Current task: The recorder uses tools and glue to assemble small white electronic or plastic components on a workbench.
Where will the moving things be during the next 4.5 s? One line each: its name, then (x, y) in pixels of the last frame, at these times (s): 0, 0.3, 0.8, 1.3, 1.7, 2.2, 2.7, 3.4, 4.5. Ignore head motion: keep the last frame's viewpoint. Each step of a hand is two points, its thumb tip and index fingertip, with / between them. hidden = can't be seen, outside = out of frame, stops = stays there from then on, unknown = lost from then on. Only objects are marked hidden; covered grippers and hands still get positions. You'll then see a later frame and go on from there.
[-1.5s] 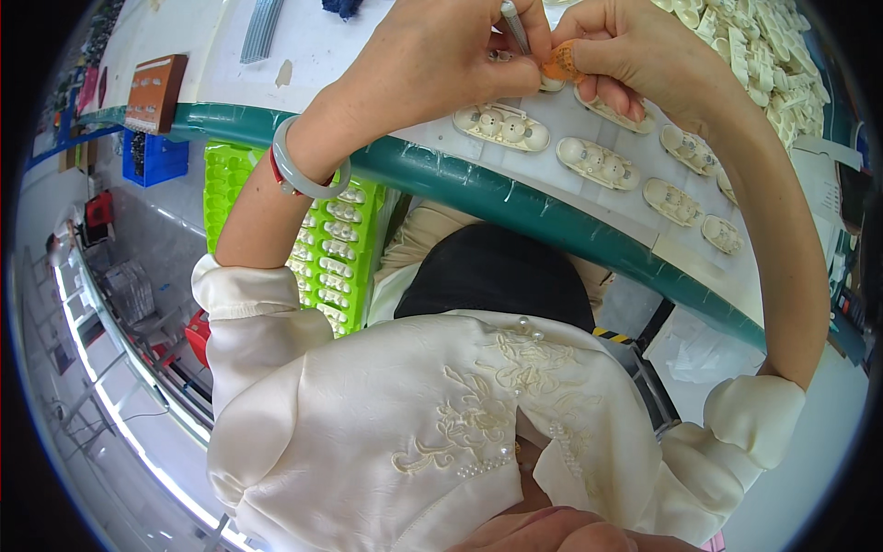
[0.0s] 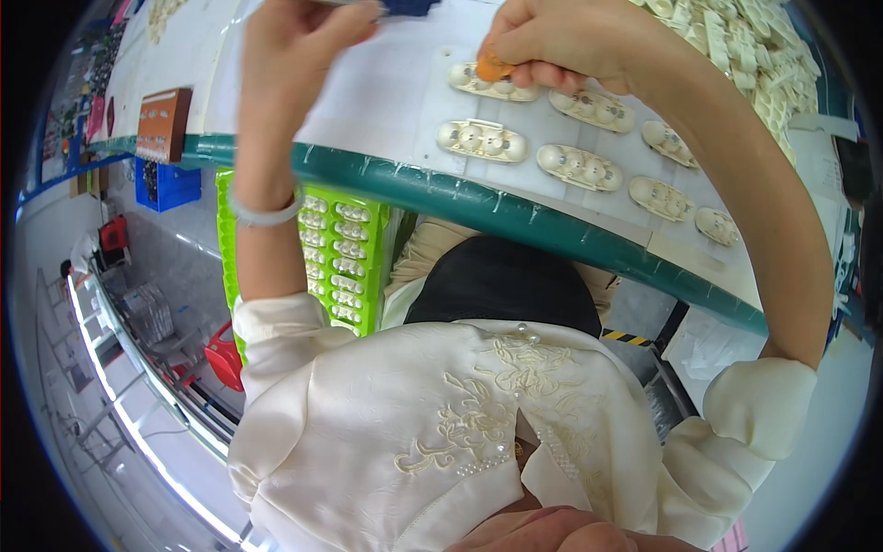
thin silver rod of stacked magnets: (345, 3) (478, 83) (718, 182) (726, 185) (726, 194) (724, 197) (732, 142) (713, 186) (664, 159)
left hand: (351, 10)/outside (512, 111)/(510, 76) (718, 214)/(719, 196) (725, 222)/(726, 203) (719, 223)/(725, 208) (712, 220)/(723, 208) (728, 181)/(738, 169) (708, 213)/(709, 195) (663, 194)/(664, 178)
right hand: (495, 57)/(500, 74) (563, 33)/(565, 47) (715, 255)/(722, 226) (715, 244)/(721, 218) (723, 249)/(715, 224) (733, 230)/(715, 214) (731, 226)/(717, 214) (736, 219)/(720, 201) (725, 222)/(709, 205)

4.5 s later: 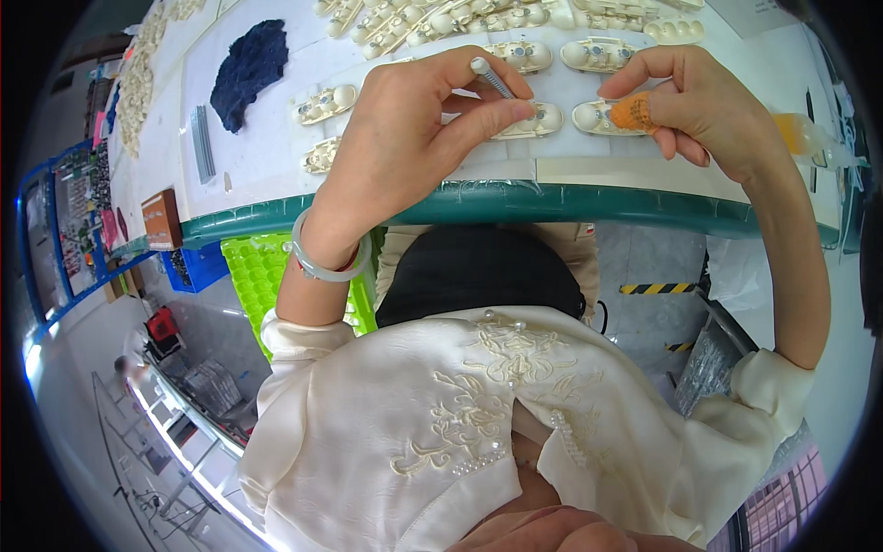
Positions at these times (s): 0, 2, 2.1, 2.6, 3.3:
thin silver rod of stacked magnets: (494, 80) (490, 105) (485, 106) (367, 99) (406, 104)
left hand: (511, 116)/(509, 99) (496, 123)/(489, 103) (496, 122)/(487, 102) (386, 122)/(389, 102) (423, 132)/(420, 119)
right hand: (636, 110)/(614, 102) (540, 112)/(528, 116) (539, 110)/(527, 114) (535, 110)/(534, 115) (548, 114)/(534, 113)

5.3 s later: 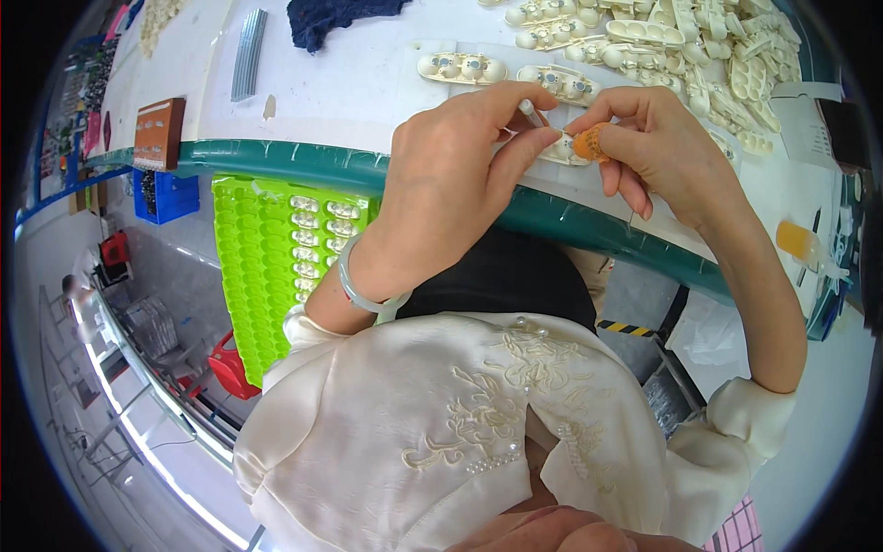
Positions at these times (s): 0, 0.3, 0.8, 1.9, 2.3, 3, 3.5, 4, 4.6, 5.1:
thin silver rod of stacked magnets: (534, 117) (527, 113) (519, 115) (446, 107) (421, 101) (414, 107) (414, 115) (432, 118) (343, 9) (371, 18)
left hand: (532, 135)/(534, 102) (540, 133)/(540, 102) (509, 119)/(522, 85) (462, 122)/(464, 99) (442, 113)/(443, 81) (434, 116)/(431, 89) (435, 122)/(430, 93) (438, 125)/(437, 99) (358, 16)/(354, 2) (396, 83)/(389, 51)
right hand: (591, 141)/(578, 147) (588, 136)/(572, 135) (561, 130)/(550, 136) (531, 121)/(517, 117) (486, 122)/(483, 132) (492, 117)/(490, 120) (467, 106)/(465, 116) (474, 110)/(470, 115) (470, 118)/(467, 115) (469, 116)/(471, 115)

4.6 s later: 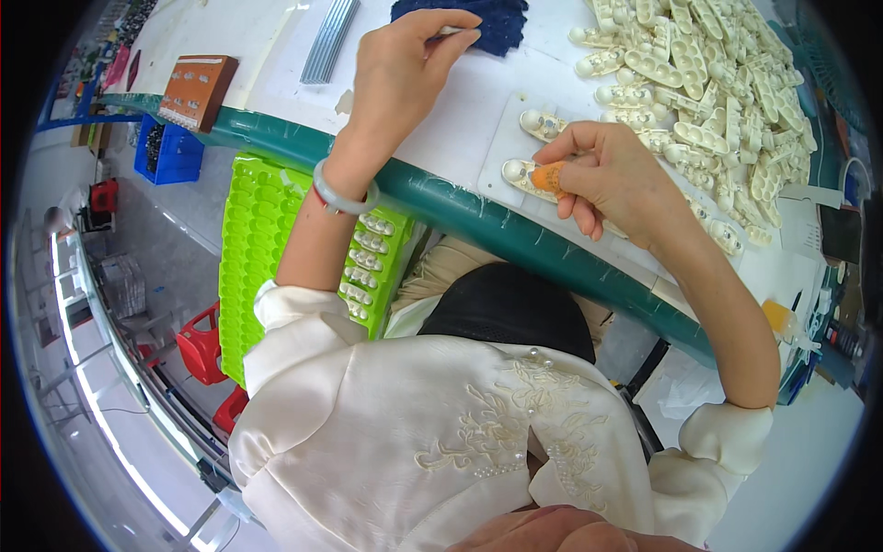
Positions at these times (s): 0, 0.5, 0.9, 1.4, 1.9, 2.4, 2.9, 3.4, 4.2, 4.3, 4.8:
thin silver rod of stacked magnets: (455, 30) (478, 50) stops
squeeze bottle of amber glue: (784, 322) (784, 322) (784, 322) (784, 322) (784, 322) (782, 328) (792, 294) (685, 225) (628, 208) (626, 206) (641, 210)
left hand: (468, 43)/(466, 28) (491, 123)/(498, 92) (512, 189)/(518, 168) (497, 186)/(516, 172) (467, 184)/(472, 167) (486, 190)/(486, 161) (501, 209)/(511, 176) (513, 229)/(518, 186) (521, 233)/(532, 195) stops
right hand: (551, 176)/(543, 170) (551, 174)/(547, 171) (550, 174)/(547, 173) (551, 185)/(543, 181) (763, 326)/(776, 332) (761, 316)/(782, 306) (797, 343)/(798, 270) (671, 238)/(719, 183) (597, 209)/(636, 176) (591, 206)/(636, 176) (603, 202)/(648, 179)

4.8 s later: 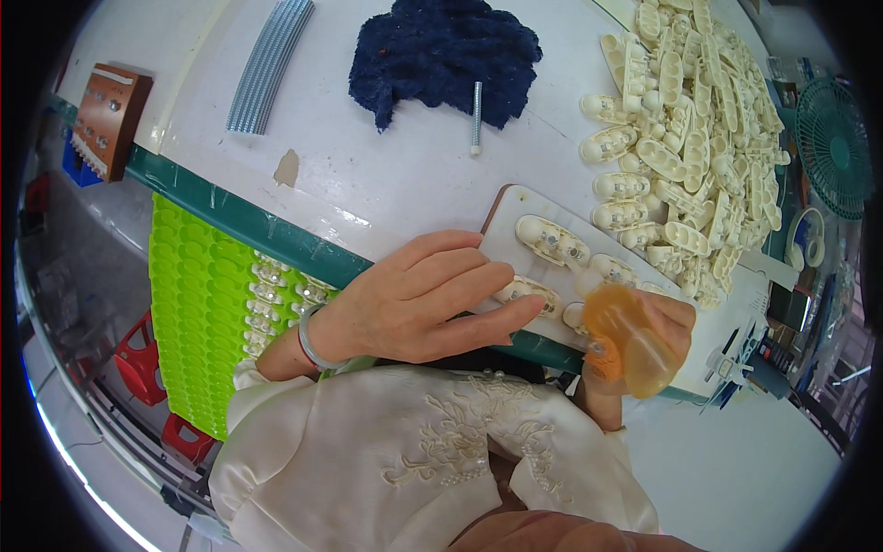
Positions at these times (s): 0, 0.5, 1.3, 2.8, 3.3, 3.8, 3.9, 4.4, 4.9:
squeeze bottle of amber glue: (625, 335) (622, 339) (603, 352) (626, 366) (629, 370) (631, 371) (633, 367) (651, 380) (650, 379)
left hand: (502, 333)/(523, 307) (481, 310)/(493, 283) (474, 293)/(482, 266) (451, 273)/(451, 246) (380, 236)/(406, 213) (355, 241)/(380, 240) (362, 245)/(378, 257) (368, 226)/(339, 293) (330, 230)/(319, 290)
right hand: (589, 320)/(636, 299) (581, 328)/(632, 308) (553, 348)/(620, 331) (581, 363)/(642, 347) (585, 365)/(647, 354) (590, 360)/(649, 353) (590, 362)/(650, 354) (612, 375)/(662, 365) (613, 369)/(659, 365)

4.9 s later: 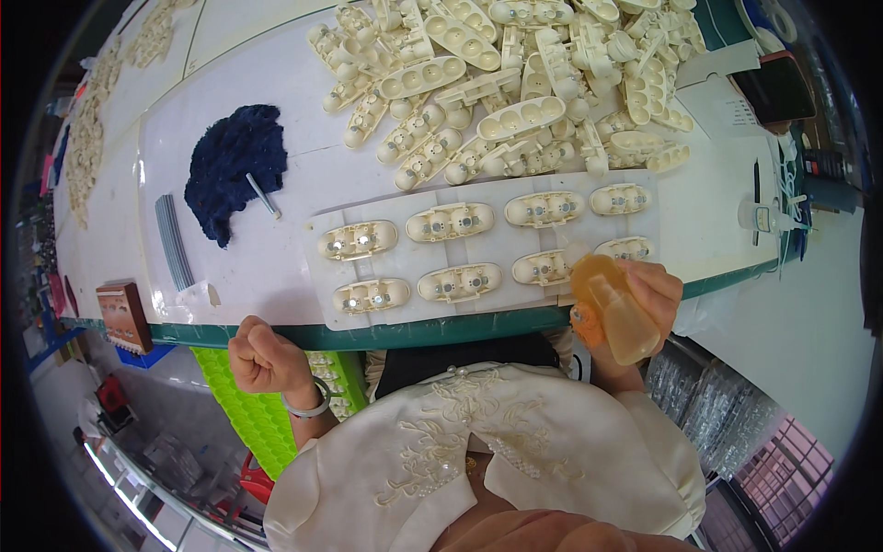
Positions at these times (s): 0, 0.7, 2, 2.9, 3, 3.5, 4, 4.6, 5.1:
squeeze bottle of amber glue: (613, 304) (623, 295) (658, 296) (674, 289) (676, 292) (682, 308) (458, 359) (484, 343) (473, 351)
right hand: (566, 311)/(624, 279) (583, 297)/(637, 269) (632, 284)/(674, 270) (653, 272)/(686, 264) (657, 272)/(688, 266) (665, 295)/(687, 287) (440, 370)/(462, 336) (463, 346)/(481, 319) (456, 352)/(471, 330)

